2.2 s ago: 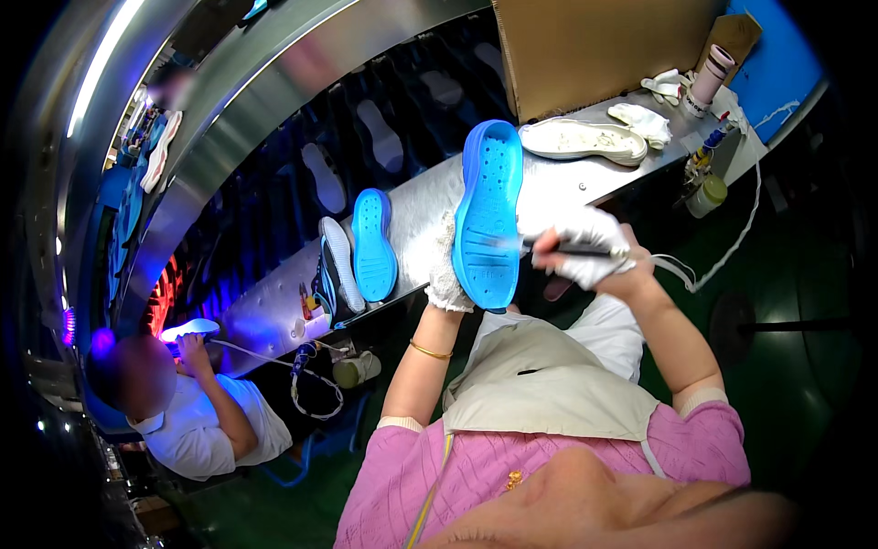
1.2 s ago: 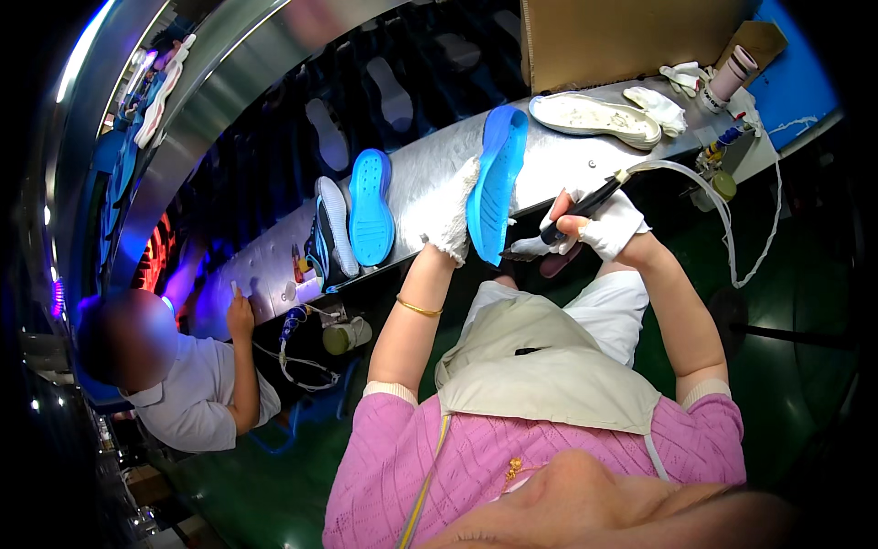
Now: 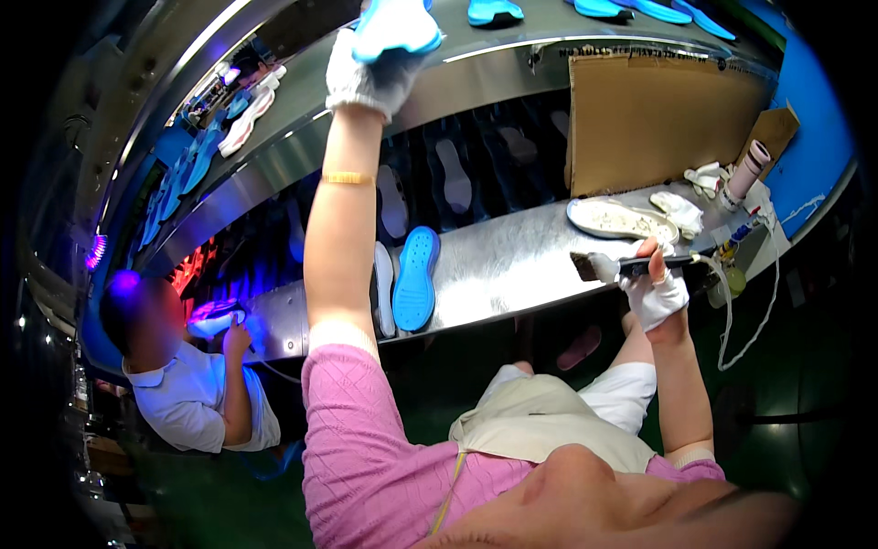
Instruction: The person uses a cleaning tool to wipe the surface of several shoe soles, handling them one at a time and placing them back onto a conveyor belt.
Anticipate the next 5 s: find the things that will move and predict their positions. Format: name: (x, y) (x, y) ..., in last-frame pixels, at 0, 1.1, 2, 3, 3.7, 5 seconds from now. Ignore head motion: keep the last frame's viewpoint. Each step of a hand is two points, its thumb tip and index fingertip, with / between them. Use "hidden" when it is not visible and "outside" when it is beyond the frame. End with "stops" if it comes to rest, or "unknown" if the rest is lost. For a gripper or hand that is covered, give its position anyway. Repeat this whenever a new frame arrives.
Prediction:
black-handled brush with hose: (635, 265) (588, 264) (628, 281) (595, 302) (580, 338) (582, 312)
blue shoe sole: (395, 27) (428, 31) (428, 31) (428, 31) (428, 31) hidden
white and pink shoe sole: (244, 124) (265, 112) (431, 220) (557, 325) (557, 333) (505, 251)
left hand: (404, 51)/(418, 26) (272, 125)/(254, 140) (420, 199)/(457, 189) (502, 297)/(546, 280) (487, 286)/(527, 276) (435, 263)/(510, 221)
right hand: (665, 252)/(643, 256) (591, 260)/(589, 262) (618, 290)/(626, 280) (566, 303)/(573, 291) (559, 341)/(564, 332) (565, 323)/(569, 317)

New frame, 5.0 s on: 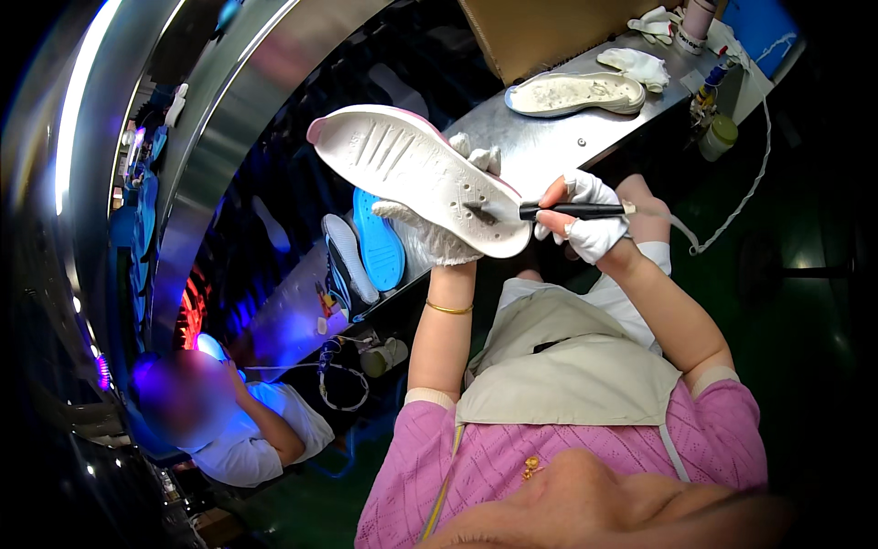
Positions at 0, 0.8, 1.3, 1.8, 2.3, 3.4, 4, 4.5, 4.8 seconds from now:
black-handled brush with hose: (551, 211) (555, 206) (541, 193) (564, 181) (571, 148) (547, 224) (552, 216) (553, 226) (538, 244)
white and pink shoe sole: (418, 178) (450, 131) (478, 142) (475, 153) (408, 117) (488, 199) (466, 183) (445, 153) (429, 148)
left hand: (369, 216)/(431, 135) (405, 157)/(481, 121) (460, 114)/(485, 123) (459, 117)/(484, 129) (349, 148)/(411, 114) (429, 187)/(468, 154) (404, 186)/(443, 147) (396, 191)/(444, 136) (382, 190)/(427, 135)
right hand: (535, 231)/(538, 221) (544, 232)/(541, 221) (538, 217)/(534, 211) (549, 201)/(547, 195) (558, 175)/(563, 161) (526, 239)/(522, 224) (535, 227)/(538, 220) (530, 237)/(529, 234) (512, 255)/(516, 249)

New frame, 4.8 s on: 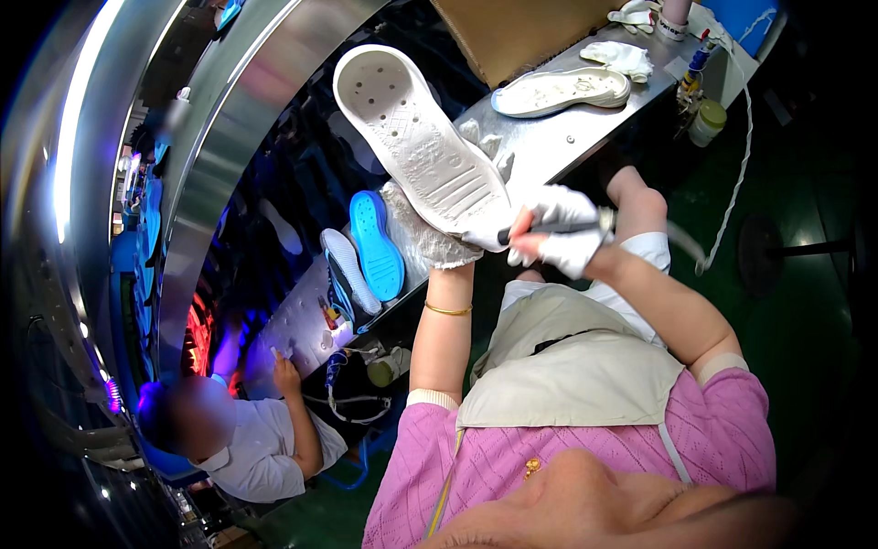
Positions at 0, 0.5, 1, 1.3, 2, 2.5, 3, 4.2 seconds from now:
black-handled brush with hose: (538, 231) (547, 178) (537, 200) (552, 216) (553, 177) (567, 170) (589, 84) (573, 170)
white and pink shoe sole: (425, 147) (438, 130) (436, 108) (443, 105) (511, 154) (513, 169) (503, 173) (467, 180)
left hand: (382, 190)/(423, 135) (384, 175)/(430, 118) (380, 147)/(443, 103) (383, 134)/(446, 102) (482, 125)/(508, 134) (486, 135)/(508, 141) (454, 160)/(518, 153) (428, 199)/(463, 166)
right hand: (514, 243)/(517, 236) (530, 191)/(531, 185) (523, 216)/(525, 205) (532, 239)/(531, 224) (540, 212)/(533, 202) (569, 200)/(558, 193) (559, 98)/(560, 92) (560, 186)/(561, 180)

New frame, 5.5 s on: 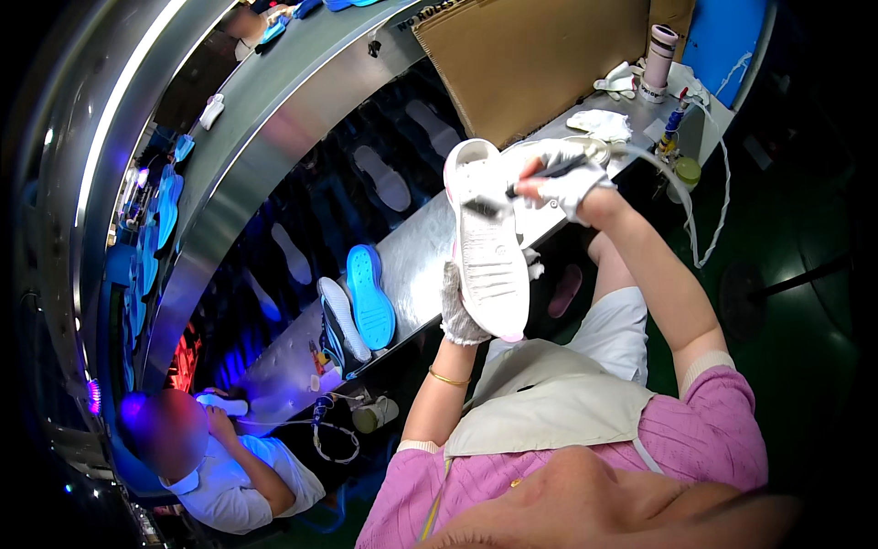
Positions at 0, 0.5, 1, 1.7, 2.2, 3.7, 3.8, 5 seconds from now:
black-handled brush with hose: (538, 180) (541, 179) (577, 163) (550, 191) (531, 211) (511, 276) (515, 268) (517, 308)
white and pink shoe sole: (486, 240) (474, 243) (392, 177) (276, 64) (276, 64) hidden hidden hidden
blue shoe sole: (169, 206) (169, 206) (169, 206) (169, 206) (173, 212) (505, 300) (503, 300) (452, 273)
left hand: (442, 256)/(507, 230) (444, 267)/(490, 237) (331, 210)/(398, 166) (225, 176)/(211, 161) (182, 231)/(179, 231) (439, 282)/(481, 249) (439, 281)/(482, 248) (409, 291)/(478, 247)
right hand: (521, 187)/(525, 180) (525, 190)/(525, 183) (560, 182)/(566, 168) (536, 203)/(540, 188) (525, 225)/(529, 208) (494, 283)/(496, 271) (496, 280)/(498, 267) (509, 314)/(508, 306)

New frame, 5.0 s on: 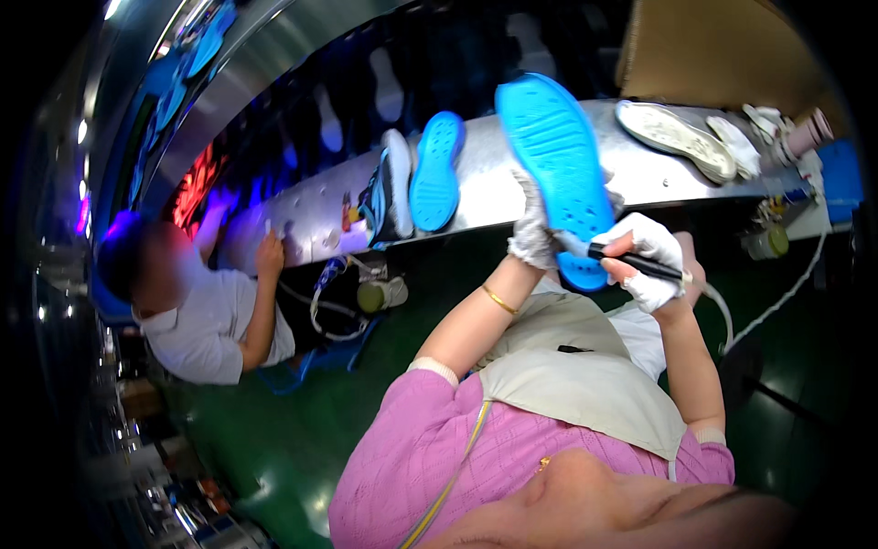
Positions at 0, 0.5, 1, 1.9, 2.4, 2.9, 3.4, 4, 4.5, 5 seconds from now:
black-handled brush with hose: (621, 258) (626, 244) (644, 233) (655, 200) (690, 183) (650, 201) (628, 234) (666, 208) (624, 243) (643, 244)
blue shoe sole: (560, 178) (513, 126) (601, 122) (590, 145) (518, 99) (598, 217) (575, 184) (580, 153) (562, 104) (564, 81)
left hand: (507, 173)/(597, 168) (453, 156)/(553, 102) (563, 134)/(611, 116) (612, 101)/(602, 118) (509, 76)/(542, 66) (571, 167)/(609, 173) (543, 141)/(587, 144) (523, 149)/(588, 143) (514, 133)/(576, 112) (516, 95)/(587, 89)
right hand: (609, 258)/(614, 250) (610, 246)/(618, 235) (621, 248)/(625, 233) (635, 215)/(637, 206) (670, 195)/(681, 184) (635, 189)/(645, 178) (617, 235)/(622, 221) (645, 206)/(647, 201) (609, 239)/(612, 233) (624, 256)/(625, 245)

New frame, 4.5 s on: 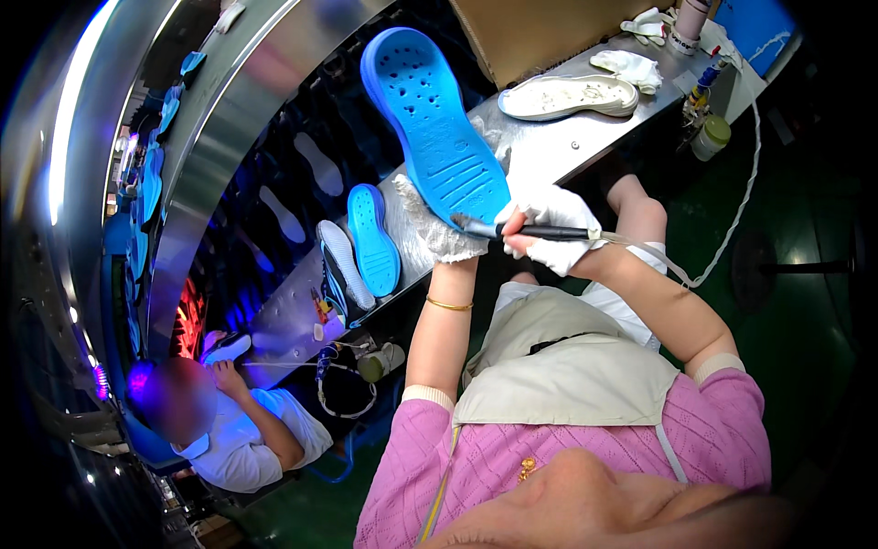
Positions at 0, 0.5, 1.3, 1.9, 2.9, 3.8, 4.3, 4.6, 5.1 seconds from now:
black-handled brush with hose: (528, 231) (549, 222) (546, 186) (584, 162) (561, 75) (524, 163) (520, 172) (529, 185) (577, 191)
blue shoe sole: (436, 133) (426, 113) (520, 156) (503, 147) (488, 177) (182, 92) stops
blue shoe sole: hidden hidden hidden hidden (126, 227) (126, 227) (127, 214) (128, 214) (421, 306)
left hand: (397, 187)/(443, 137) (374, 159)/(440, 112) (481, 128)/(501, 138) (452, 128)/(499, 137) (427, 194)/(497, 167) (152, 126)/(180, 71) (159, 210)/(148, 207) (111, 232)/(118, 222) (334, 176)/(386, 198)
right hand: (513, 234)/(512, 228) (535, 242)/(533, 231) (539, 215)/(534, 206) (562, 188)/(559, 177) (526, 89)/(530, 86) (507, 184)/(505, 171) (510, 189)/(509, 177) (521, 198)/(520, 185) (556, 198)/(565, 184)

